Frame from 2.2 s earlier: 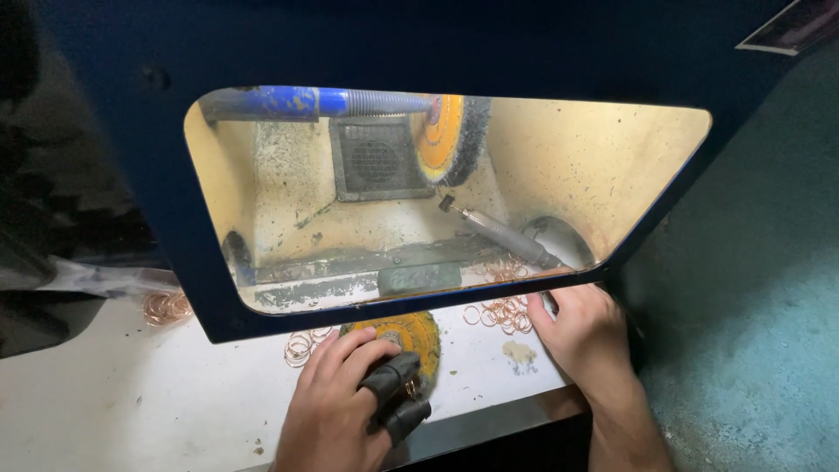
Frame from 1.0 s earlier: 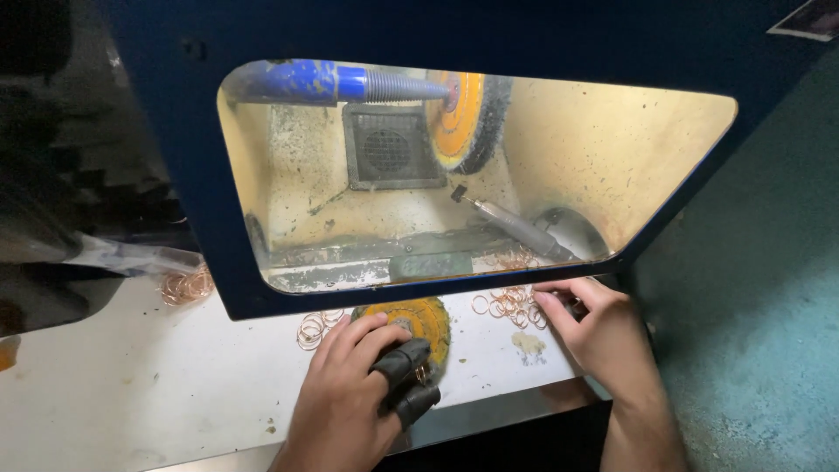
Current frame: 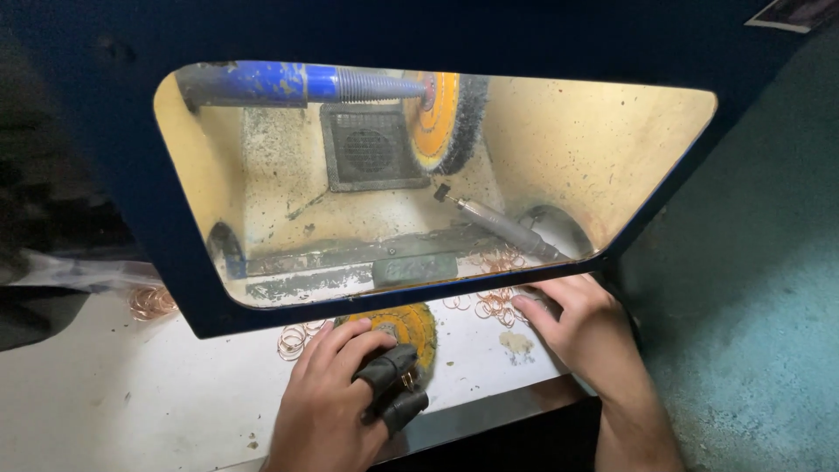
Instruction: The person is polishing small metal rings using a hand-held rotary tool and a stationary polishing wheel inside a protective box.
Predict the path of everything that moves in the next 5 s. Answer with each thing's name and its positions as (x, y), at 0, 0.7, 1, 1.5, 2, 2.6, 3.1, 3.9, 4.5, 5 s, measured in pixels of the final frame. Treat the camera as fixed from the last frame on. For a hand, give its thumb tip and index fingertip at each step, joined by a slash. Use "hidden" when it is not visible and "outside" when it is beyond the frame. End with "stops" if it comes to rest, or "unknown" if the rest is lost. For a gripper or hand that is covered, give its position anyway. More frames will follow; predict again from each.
single copper ring: hidden hidden (476, 332) (419, 357) (414, 373) (414, 376) (409, 379) hidden hidden hidden
left hand: (413, 407)/(394, 378) (416, 405)/(399, 365) (412, 404)/(398, 366) (398, 402)/(396, 364) (401, 400)/(396, 363) (391, 402)/(394, 368) (392, 400)/(394, 371) (399, 403)/(396, 383) (410, 395)/(400, 368) (414, 403)/(404, 366)
right hand: (520, 304)/(528, 290) (526, 300)/(529, 296) (483, 341)/(487, 333) (420, 368)/(431, 349) (419, 378)/(432, 359) (427, 384)/(449, 372) (417, 390)/(439, 383) (434, 386)/(437, 353) (426, 371)/(437, 343) (475, 317)/(475, 304)

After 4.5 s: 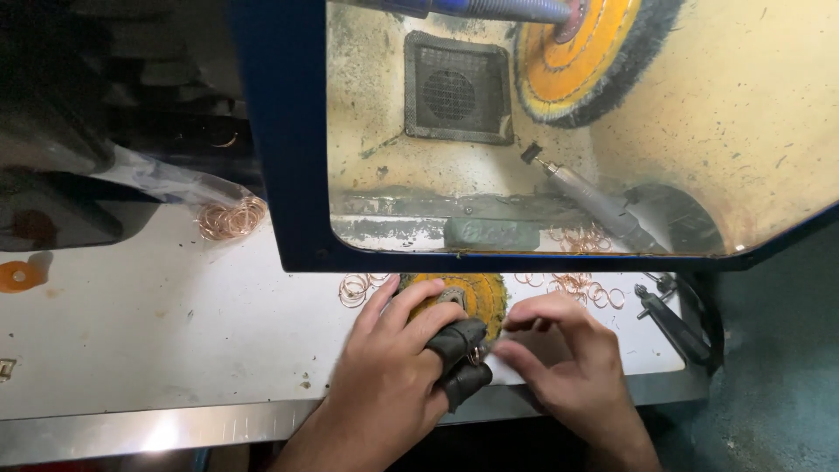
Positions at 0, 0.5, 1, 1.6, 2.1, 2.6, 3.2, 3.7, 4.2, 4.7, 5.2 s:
grey rotary tool handpiece: (596, 207) (596, 207) (596, 207) (596, 207) (606, 205) (627, 331) (532, 301) (547, 306) (584, 359) (546, 353) (545, 352)
left hand: (481, 366)/(472, 336) (482, 375)/(476, 334) (474, 378)/(465, 344) (477, 380)/(468, 348) (487, 383)/(471, 339) (485, 382)/(467, 347) (482, 375)/(475, 339) (487, 374)/(478, 336) (484, 375)/(483, 341) (486, 370)/(486, 335) (476, 371)/(486, 334)
right hand: (495, 344)/(514, 316) (551, 295)/(553, 281) (548, 294)/(566, 257) (577, 308)/(598, 273) (614, 234)/(620, 200) (613, 351)/(643, 302) (524, 324)/(543, 270) (529, 334)/(555, 275) (554, 366)/(577, 333) (516, 364)/(530, 331) (516, 367)/(530, 331)

